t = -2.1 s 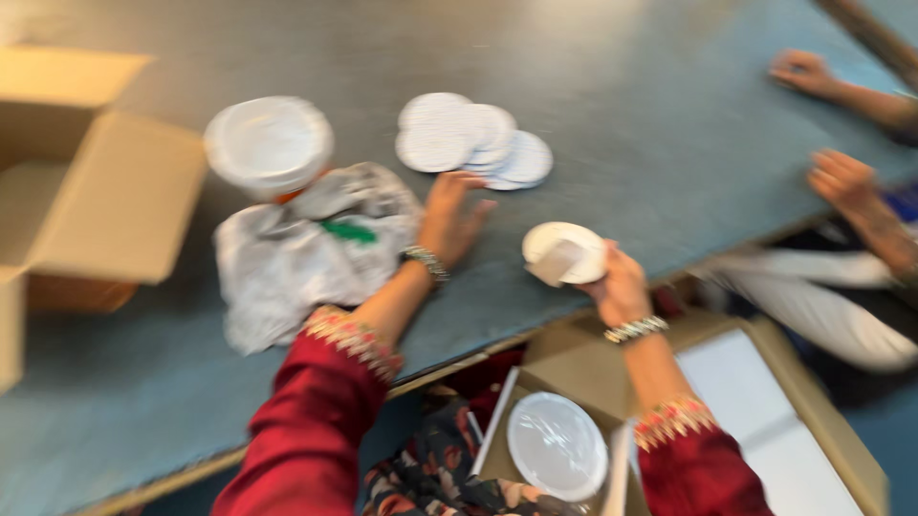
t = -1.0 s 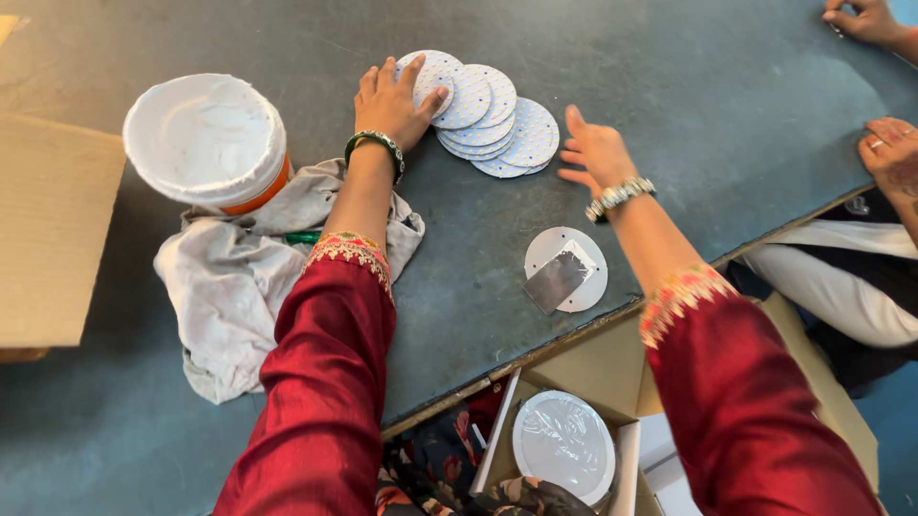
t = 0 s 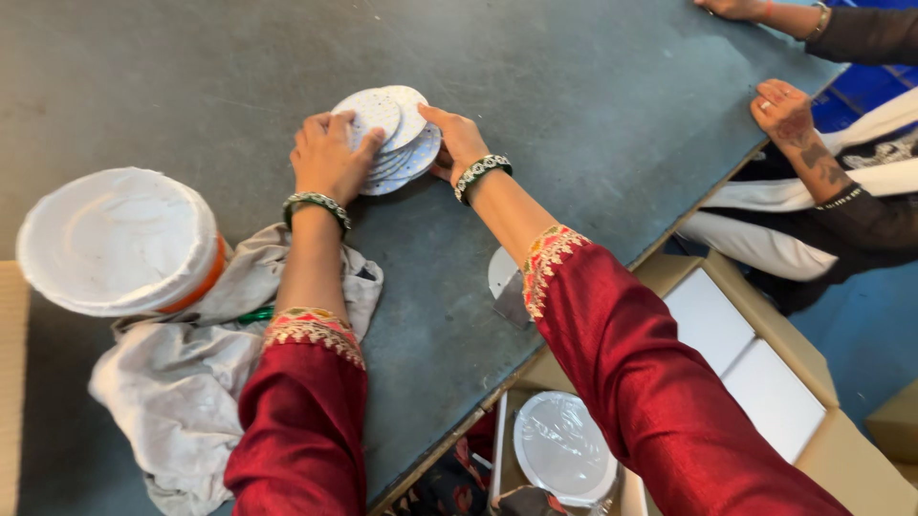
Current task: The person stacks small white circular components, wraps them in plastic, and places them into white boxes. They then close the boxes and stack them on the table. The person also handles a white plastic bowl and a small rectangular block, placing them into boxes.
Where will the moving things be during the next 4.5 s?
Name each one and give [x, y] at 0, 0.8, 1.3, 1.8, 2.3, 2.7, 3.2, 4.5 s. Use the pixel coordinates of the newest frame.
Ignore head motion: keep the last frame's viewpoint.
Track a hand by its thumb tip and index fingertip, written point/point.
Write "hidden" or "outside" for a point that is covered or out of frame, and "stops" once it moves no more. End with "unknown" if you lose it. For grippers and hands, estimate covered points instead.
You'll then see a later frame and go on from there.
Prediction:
stack of white LED discs: [387, 139] [325, 94] [437, 202] [464, 350] [451, 356] [449, 352] [455, 351] [484, 385]
small white cardboard box: [564, 444] [564, 444] [564, 444] [564, 444] [564, 444] [564, 444] [628, 420] [773, 430]
left hand: [381, 133]/[352, 114] [325, 128]/[296, 90] [418, 219]/[398, 177] [466, 380]/[425, 301] [464, 372]/[442, 329] [450, 370]/[425, 327] [457, 369]/[433, 332] [479, 395]/[477, 360]
right hand: [426, 108]/[423, 120] [365, 83]/[375, 73] [466, 188]/[480, 146] [475, 377]/[507, 285] [458, 362]/[478, 316] [457, 381]/[515, 305] [555, 496]/[562, 444] [501, 403]/[520, 358]

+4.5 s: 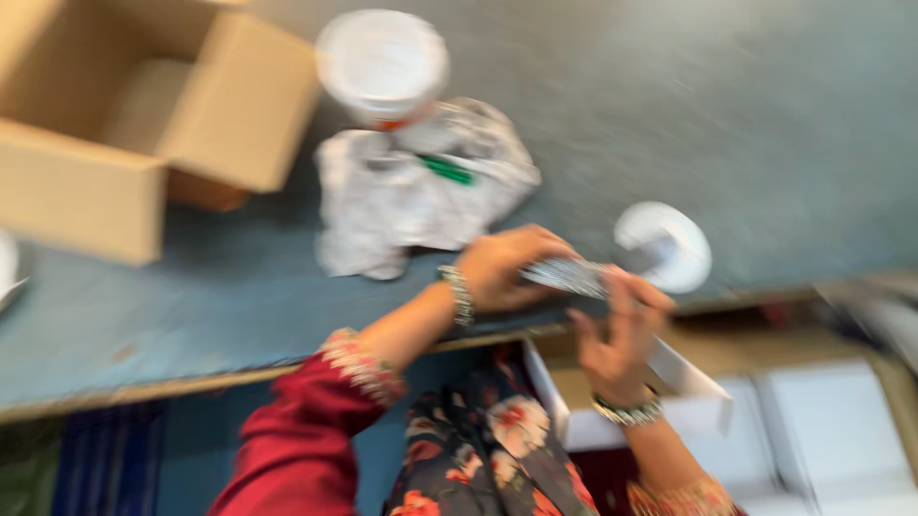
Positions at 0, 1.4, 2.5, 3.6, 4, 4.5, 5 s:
stack of white LED discs: [568, 278] [628, 397] [636, 432] [630, 428] [621, 423] [621, 421] [622, 416]
left hand: [558, 289]/[573, 254] [632, 397]/[646, 358] [622, 469]/[624, 392] [624, 457]/[616, 379] [612, 442]/[610, 376] [615, 441]/[607, 377] [622, 457]/[610, 376]
right hand: [573, 309]/[613, 272] [730, 426]/[630, 370] [648, 452]/[624, 404] [640, 443]/[617, 406] [640, 439]/[615, 407] stops

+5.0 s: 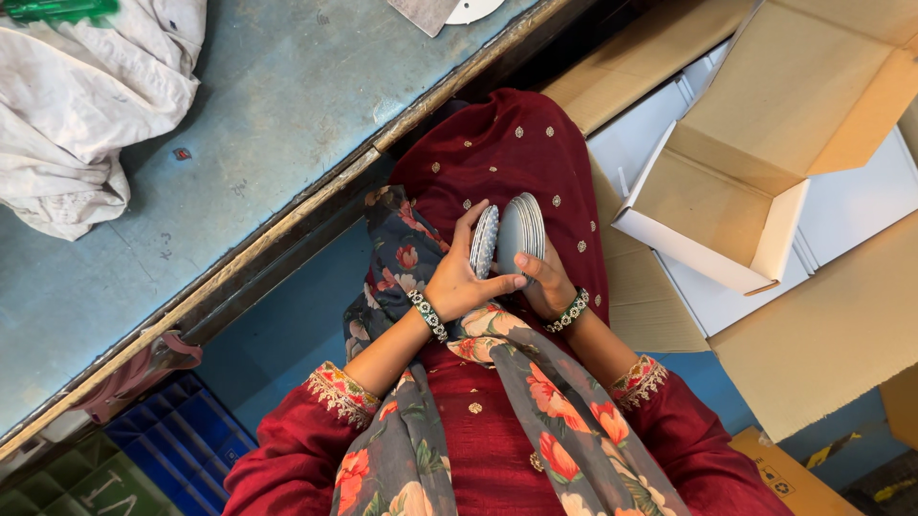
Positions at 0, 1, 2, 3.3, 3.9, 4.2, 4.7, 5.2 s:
left hand: [519, 284]/[483, 202] [510, 270]/[481, 194] [506, 267]/[480, 193] [519, 280]/[482, 200] [512, 278]/[481, 200] [528, 285]/[488, 199] [513, 275]/[491, 200] [524, 278]/[495, 199]

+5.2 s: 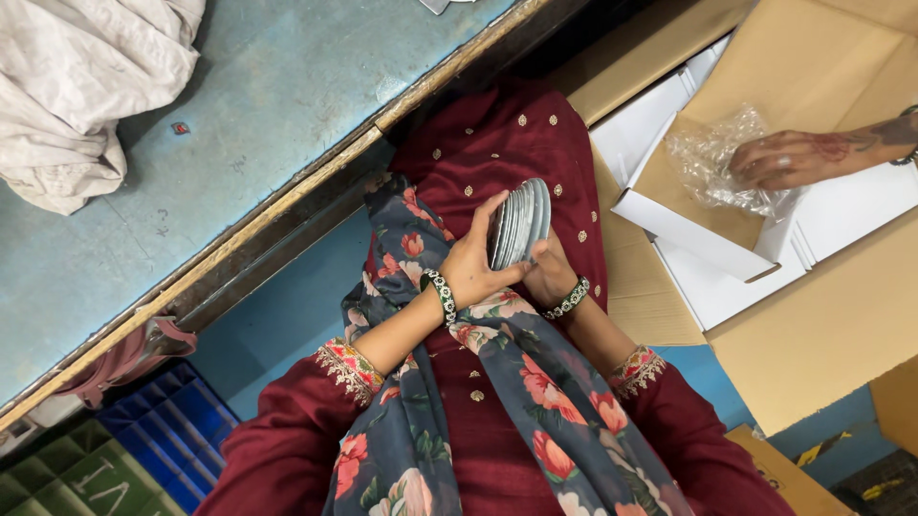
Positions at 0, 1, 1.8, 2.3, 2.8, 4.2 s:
stack of white LED discs: [519, 225] [520, 224] [481, 229] [516, 238] outside outside
clear plastic wrap: [727, 165] [727, 165] [727, 165] [727, 165] [727, 165] [627, 170]
left hand: [527, 269]/[500, 188] [514, 283]/[501, 197] [464, 228]/[468, 204] [512, 261]/[502, 207] outside [536, 226]/[644, 124]
right hand: [543, 244]/[520, 204] [519, 247]/[514, 209] [544, 213]/[515, 192] [544, 237]/[543, 194] [557, 220]/[550, 202] [617, 186]/[635, 193]

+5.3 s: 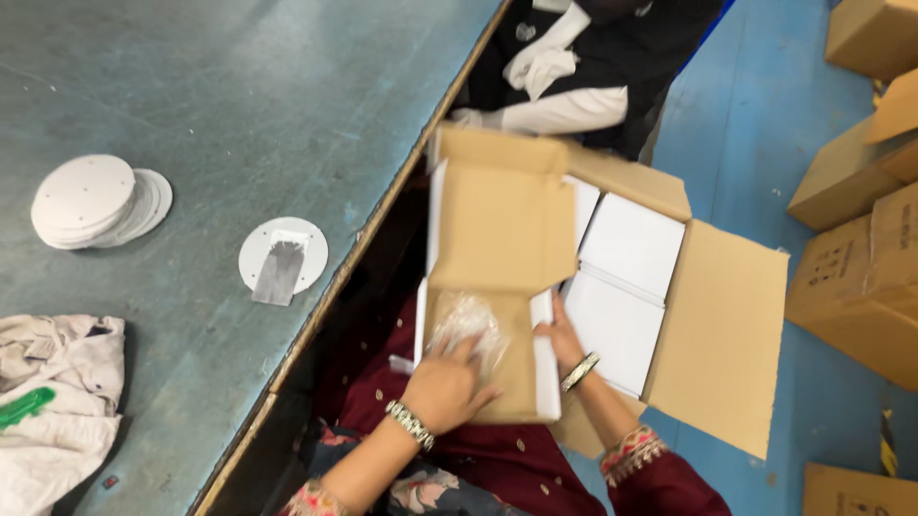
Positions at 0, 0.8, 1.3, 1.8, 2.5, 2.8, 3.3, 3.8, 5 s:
small white cardboard box: [491, 348] [453, 402] [447, 371] [454, 392] [475, 384] [474, 384] [465, 377] [458, 361] [484, 349]
clear plastic wrap: [468, 333] [452, 408] [451, 365] [451, 393] hidden hidden hidden hidden hidden
left hand: [498, 392]/[468, 363] [426, 440]/[419, 400] [385, 378]/[378, 338] [341, 362]/[385, 349] [413, 424]/[405, 386] [420, 427]/[401, 399] [407, 472]/[410, 414] [407, 430]/[391, 410] [430, 420]/[425, 361]
right hand: [535, 335]/[537, 296] [502, 346]/[487, 317] [496, 360]/[488, 296] [532, 304]/[500, 299] [522, 386]/[521, 336] [523, 383]/[523, 344] [517, 423]/[513, 396] [524, 393]/[533, 351] [580, 379]/[545, 326]

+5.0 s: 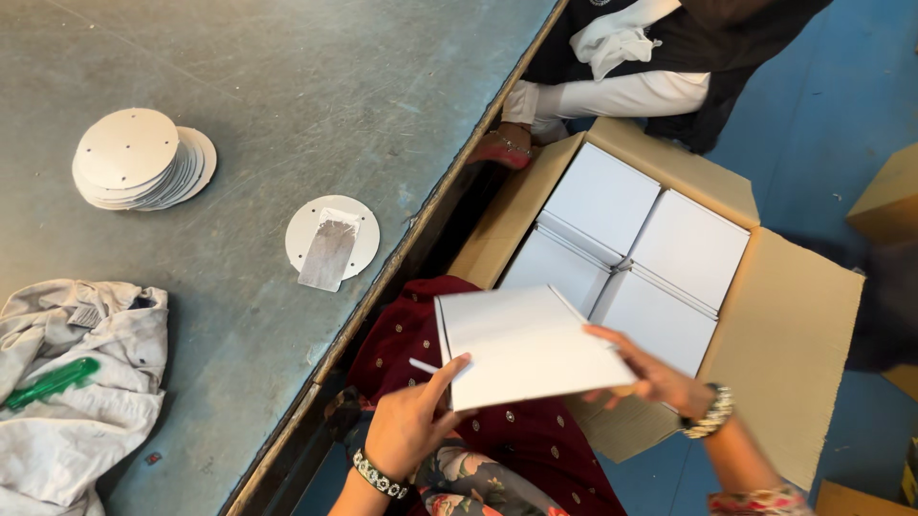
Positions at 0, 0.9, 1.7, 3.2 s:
small white cardboard box: [525, 348] [476, 393] [481, 396] [284, 53]
left hand: [467, 417]/[465, 357] [411, 418]/[387, 371] [434, 397]/[398, 361] [288, 392]/[263, 390]
right hand: [628, 390]/[589, 329] [553, 332]/[532, 304] [514, 365]/[516, 304] [366, 157]/[337, 97]

